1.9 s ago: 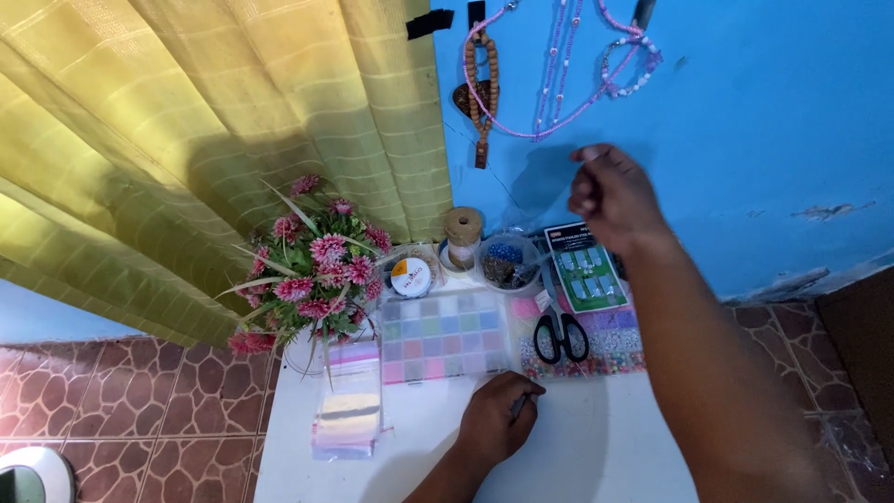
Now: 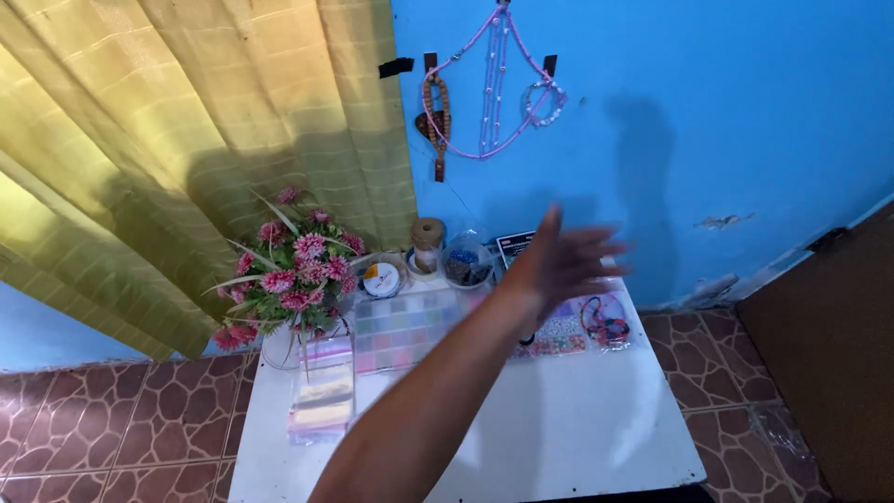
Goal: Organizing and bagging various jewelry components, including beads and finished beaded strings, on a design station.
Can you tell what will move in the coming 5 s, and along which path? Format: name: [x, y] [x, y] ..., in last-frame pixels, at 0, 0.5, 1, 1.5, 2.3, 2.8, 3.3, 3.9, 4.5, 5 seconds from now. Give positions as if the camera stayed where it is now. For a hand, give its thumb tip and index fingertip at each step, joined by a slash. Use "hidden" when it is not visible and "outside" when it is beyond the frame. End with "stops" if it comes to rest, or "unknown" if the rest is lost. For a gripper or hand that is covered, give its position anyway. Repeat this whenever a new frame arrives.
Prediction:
thin clear beading string: hidden hidden hidden hidden [431, 229] [348, 243] [361, 298] [496, 352] [504, 370] [491, 350]

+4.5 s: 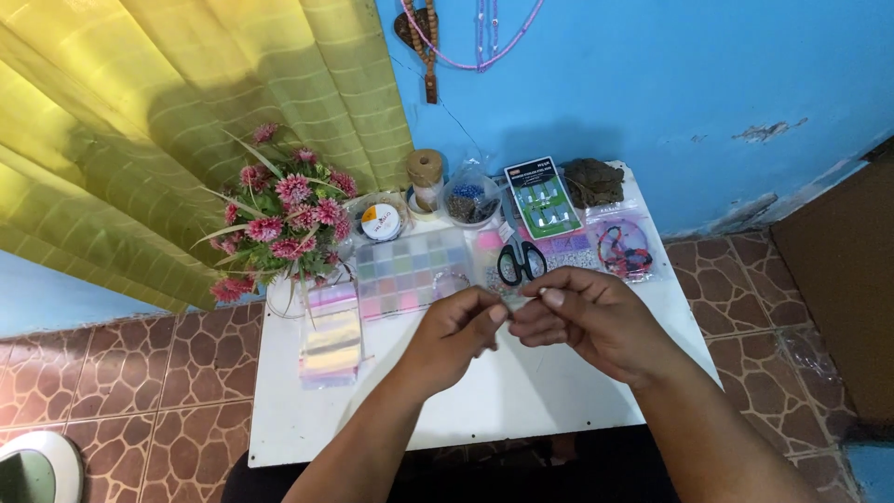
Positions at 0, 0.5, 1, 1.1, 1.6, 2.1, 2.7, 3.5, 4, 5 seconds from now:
white and lilac beaded bracelet: [451, 284] [451, 284] [451, 284] [451, 284] [451, 283] [441, 283] [477, 182] outside outside hidden
thin clear beading string: [508, 313] [493, 292] hidden hidden hidden hidden hidden hidden hidden [510, 339]
left hand: [500, 308]/[508, 313] [372, 315]/[377, 313] [288, 301]/[291, 301] [316, 300]/[317, 298] [449, 317]/[451, 296] [439, 287]/[445, 278] [456, 188]/[456, 177] [469, 309]/[474, 307] [481, 344]/[483, 326] [469, 340]/[468, 331]
right hand: [551, 295]/[523, 291] [667, 226]/[656, 234] [831, 199]/[829, 164] [765, 186]/[763, 192] [498, 319]/[494, 310] [479, 326]/[472, 309] [503, 177]/[497, 168] outside [599, 12]/[599, 16] [513, 279]/[535, 256]

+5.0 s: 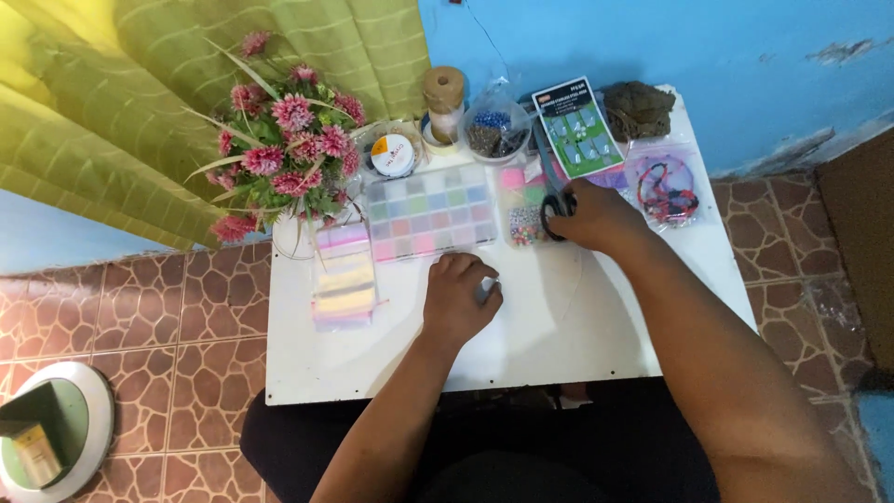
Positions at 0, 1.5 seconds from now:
black-handled scissors: [553, 191] [546, 317]
thin clear beading string: [538, 286] [490, 265]
left hand: [494, 286]/[493, 277] [484, 270]/[473, 232]
right hand: [545, 222]/[568, 196] [551, 365]/[553, 321]

